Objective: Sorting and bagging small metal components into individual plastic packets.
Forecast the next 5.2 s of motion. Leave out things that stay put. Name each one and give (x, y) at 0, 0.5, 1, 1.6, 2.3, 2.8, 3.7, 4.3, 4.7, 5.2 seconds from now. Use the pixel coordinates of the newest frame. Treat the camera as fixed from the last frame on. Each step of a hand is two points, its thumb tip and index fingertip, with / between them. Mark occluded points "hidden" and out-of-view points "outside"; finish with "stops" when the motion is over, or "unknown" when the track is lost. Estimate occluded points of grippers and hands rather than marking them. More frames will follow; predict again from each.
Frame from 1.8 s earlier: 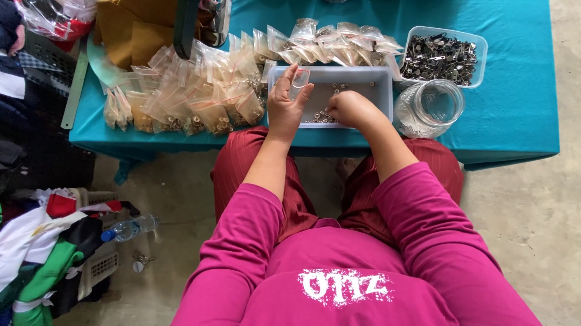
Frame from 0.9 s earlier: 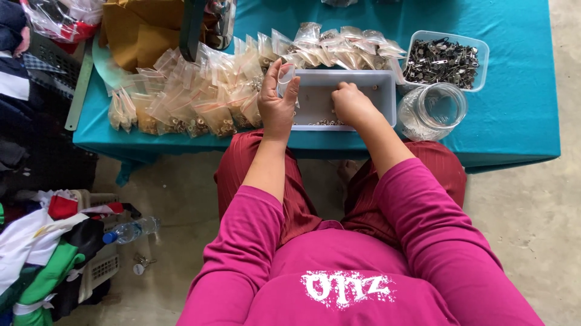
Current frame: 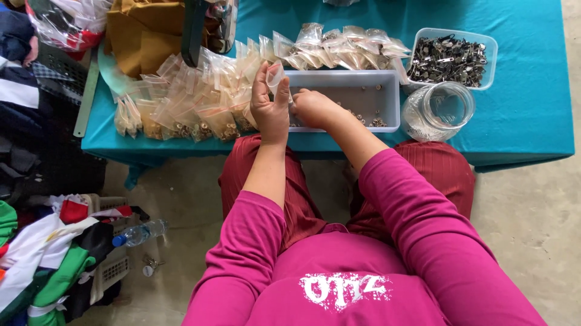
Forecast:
small clear zip bag: (275, 79) (282, 79) (288, 80) (284, 82) (287, 86) (322, 96) (331, 104) (334, 107) stops
handful of small metal rings: hidden hidden hidden hidden hidden (361, 113) (355, 102) (349, 102) (347, 102) (355, 107)
left hand: (284, 81)/(265, 64) (293, 80)/(276, 64) (299, 80)/(281, 63) (294, 82)/(278, 66) (297, 85)/(283, 71) (330, 106)/(319, 81) (336, 113)/(330, 86) (341, 115)/(336, 89) stops
right hand: (303, 114)/(301, 117) (365, 103)/(362, 102) (337, 115)/(346, 117) (325, 117)/(346, 126) (353, 127)/(362, 124) (358, 114)/(355, 110) (356, 106)/(350, 93) (350, 102)/(348, 90) (349, 98)/(346, 91) (350, 99)/(351, 95)

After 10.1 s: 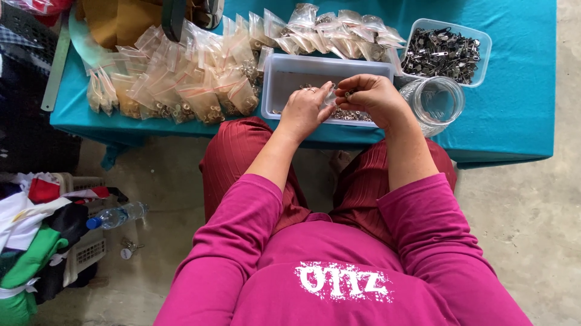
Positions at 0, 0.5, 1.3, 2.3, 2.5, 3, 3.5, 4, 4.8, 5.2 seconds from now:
right hand: (348, 100)/(341, 85) (348, 95)/(344, 80) (344, 93)/(342, 82) (347, 97)/(342, 82) (346, 95)/(341, 80) (346, 94)/(341, 81) (342, 95)/(340, 80) (351, 95)/(342, 80) (346, 92)/(342, 83) (358, 100)/(349, 73)

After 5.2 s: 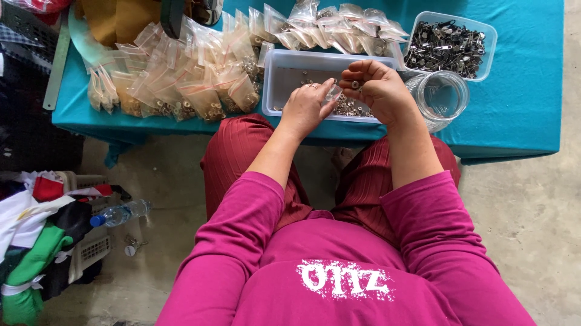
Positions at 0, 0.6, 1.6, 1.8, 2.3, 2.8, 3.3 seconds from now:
handful of small metal rings: (355, 85) (341, 89) (343, 85) (345, 86) (342, 84) hidden hidden
right hand: (361, 96)/(351, 69) (346, 91)/(342, 78) (346, 87)/(338, 75) (349, 86)/(339, 75) (347, 86)/(337, 70) (342, 86)/(327, 69) (350, 94)/(325, 70)

